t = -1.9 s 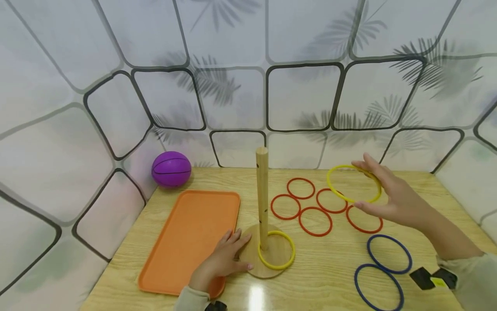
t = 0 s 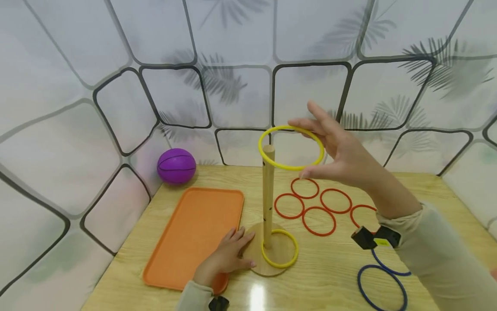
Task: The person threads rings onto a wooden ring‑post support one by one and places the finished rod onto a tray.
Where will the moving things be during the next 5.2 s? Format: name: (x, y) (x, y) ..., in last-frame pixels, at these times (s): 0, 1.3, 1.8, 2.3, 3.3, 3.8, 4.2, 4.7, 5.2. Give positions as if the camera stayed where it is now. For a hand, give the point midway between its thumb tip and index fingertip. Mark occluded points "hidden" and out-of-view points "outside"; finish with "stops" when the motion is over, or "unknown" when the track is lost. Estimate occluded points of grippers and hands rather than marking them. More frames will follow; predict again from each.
yellow plastic ring: (291, 148) (279, 199) (279, 217) (281, 226) (281, 242) (281, 245) stops
right hand: (303, 139) (286, 190) (284, 208) (285, 218) (284, 233) (285, 236) (290, 235) (300, 233) (317, 231)

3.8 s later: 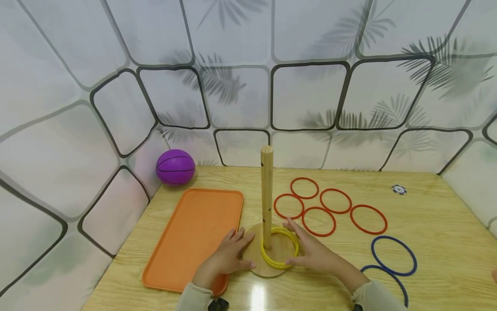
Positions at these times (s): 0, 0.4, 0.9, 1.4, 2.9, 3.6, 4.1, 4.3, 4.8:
right hand: (285, 237) (290, 236) (299, 233) (317, 231) (406, 249) (399, 253) (392, 249) stops

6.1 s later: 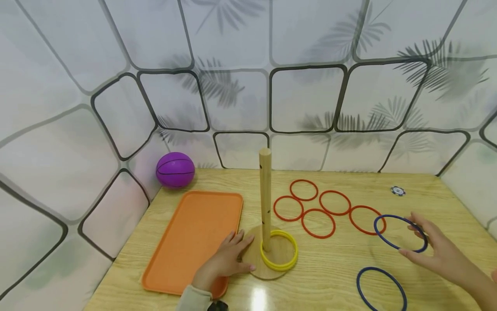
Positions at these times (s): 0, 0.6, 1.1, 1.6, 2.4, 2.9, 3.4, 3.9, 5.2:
blue plastic ring: (401, 234) (392, 218) (377, 206) (362, 195) (342, 173) (320, 157) (298, 153) (286, 158) (282, 198)
right hand: (404, 228) (397, 215) (386, 204) (370, 190) (349, 166) (331, 149) (308, 145) (294, 151) (290, 191)

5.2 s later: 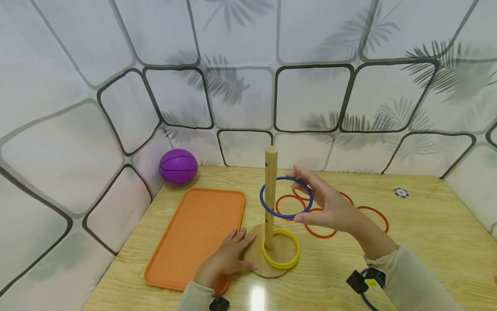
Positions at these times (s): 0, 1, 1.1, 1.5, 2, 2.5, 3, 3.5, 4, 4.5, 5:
blue plastic ring: (287, 197) (285, 225) (284, 226) (284, 233) (283, 238) (282, 240) (282, 243) (279, 249) stops
right hand: (294, 191) (291, 217) (290, 219) (289, 225) (287, 231) (285, 235) (285, 237) (289, 238) (301, 238) (320, 242) (348, 252)

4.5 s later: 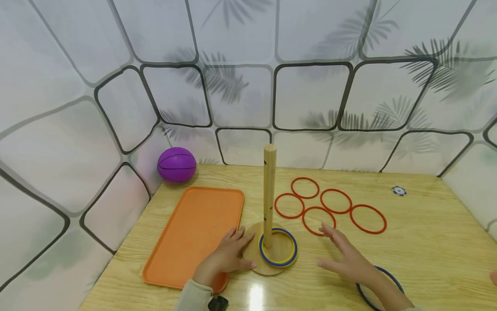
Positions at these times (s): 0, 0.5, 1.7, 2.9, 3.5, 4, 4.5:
blue plastic ring: (381, 289) (381, 289) (381, 290) (384, 274) (378, 239) (361, 217) (345, 196)
right hand: (318, 240) (347, 250) (377, 282) (380, 268) (379, 234) (363, 213) (348, 191)

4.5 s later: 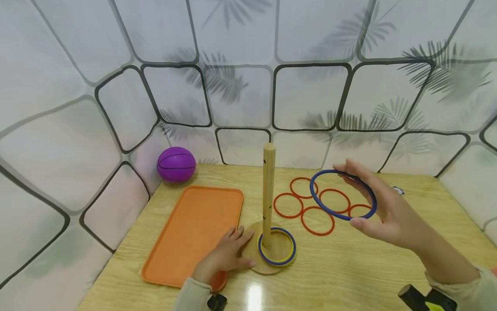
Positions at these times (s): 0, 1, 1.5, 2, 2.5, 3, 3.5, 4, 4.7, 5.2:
blue plastic ring: (343, 194) (294, 159) (285, 164) (285, 184) (284, 203) (282, 219) (280, 232) (280, 240) (273, 250) (273, 250)
right hand: (346, 189) (302, 152) (292, 159) (291, 178) (290, 200) (286, 214) (284, 226) (282, 234) (298, 237) (320, 229)

